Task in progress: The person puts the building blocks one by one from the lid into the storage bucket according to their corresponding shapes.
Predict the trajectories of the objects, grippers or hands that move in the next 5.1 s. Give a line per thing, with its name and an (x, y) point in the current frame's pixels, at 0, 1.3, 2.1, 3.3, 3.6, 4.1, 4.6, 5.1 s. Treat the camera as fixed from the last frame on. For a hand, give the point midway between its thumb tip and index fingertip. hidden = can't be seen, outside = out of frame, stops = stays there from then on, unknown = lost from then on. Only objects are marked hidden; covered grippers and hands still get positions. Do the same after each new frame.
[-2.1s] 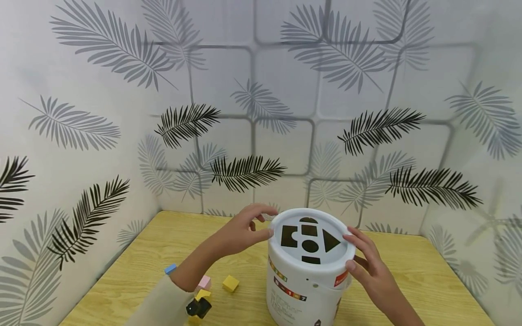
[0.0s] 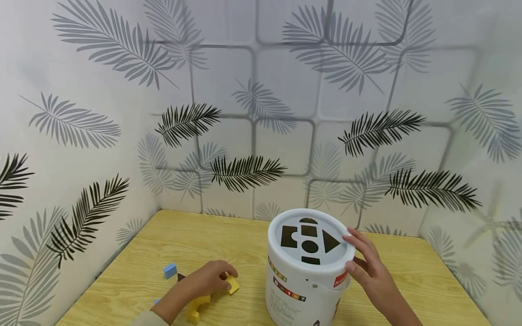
yellow semicircle block: (232, 285) (234, 263) (258, 218) (308, 214) (310, 217) (309, 219) hidden hidden
left hand: (237, 273) (240, 253) (261, 214) (307, 210) (308, 212) (306, 214) (292, 207) (247, 214)

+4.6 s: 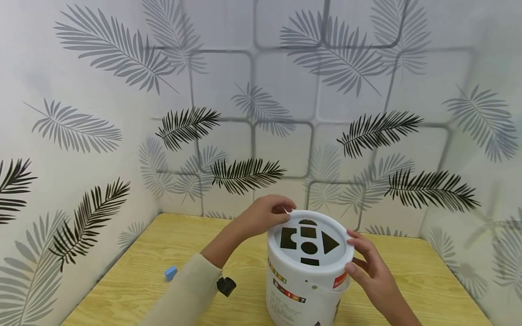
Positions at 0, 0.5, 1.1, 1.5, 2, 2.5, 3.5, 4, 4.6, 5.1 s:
dark brown triangular block: (184, 289) (184, 289) (184, 289) (184, 289) (183, 287) (184, 286) (214, 257) (239, 235) (287, 225) (313, 233)
left hand: (291, 209) (247, 216) (210, 246) (193, 264) (192, 273) (191, 273) (219, 247) (242, 228) (284, 221) (311, 226)

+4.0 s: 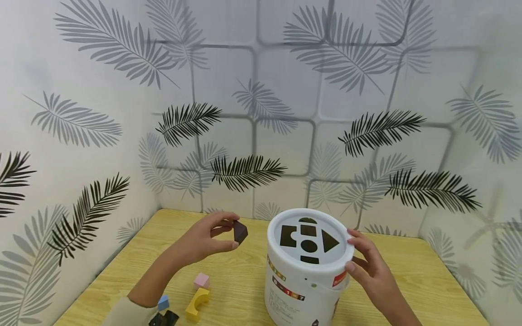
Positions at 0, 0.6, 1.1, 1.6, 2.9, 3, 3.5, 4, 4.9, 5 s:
dark brown triangular block: (240, 233) (288, 224) (314, 232) (329, 239) hidden hidden hidden hidden hidden hidden
left hand: (242, 226) (285, 220) (311, 224) (325, 232) (296, 226) (283, 225) (233, 243) (209, 262) (210, 271) (211, 271)

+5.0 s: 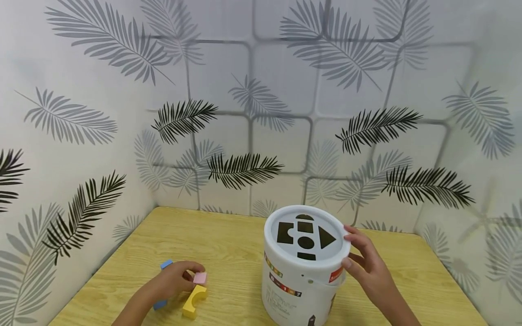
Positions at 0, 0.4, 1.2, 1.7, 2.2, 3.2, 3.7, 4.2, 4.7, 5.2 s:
pink cube block: (200, 279) (201, 274) (230, 237) (278, 216) (305, 221) hidden hidden hidden hidden hidden
left hand: (208, 270) (208, 262) (234, 228) (279, 211) (302, 216) (298, 221) (265, 219) (226, 250) (207, 280) (205, 291)

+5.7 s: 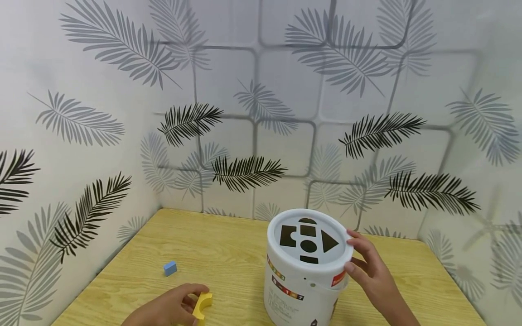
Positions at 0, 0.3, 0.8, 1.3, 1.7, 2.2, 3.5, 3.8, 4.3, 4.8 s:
yellow arch block: (201, 307) (207, 304) (216, 276) (234, 249) (256, 230) (283, 225) (289, 234) (290, 236) hidden hidden
left hand: (209, 294) (213, 289) (222, 263) (239, 238) (261, 223) (284, 217) (291, 229) (291, 230) (284, 226) (226, 237)

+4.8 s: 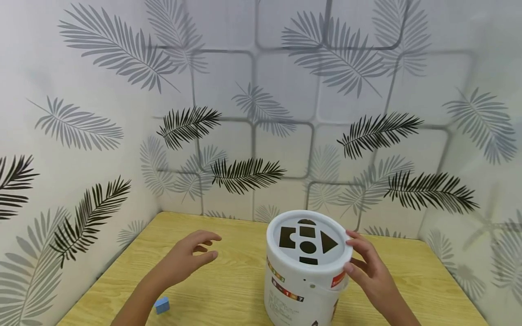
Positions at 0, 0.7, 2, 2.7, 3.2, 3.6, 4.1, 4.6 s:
blue rectangular block: (170, 270) (170, 270) (174, 267) (214, 240) (250, 230) (285, 236) (307, 255) hidden
left hand: (226, 239) (183, 253) (186, 255) (221, 230) (254, 222) (285, 228) (306, 246) (303, 247)

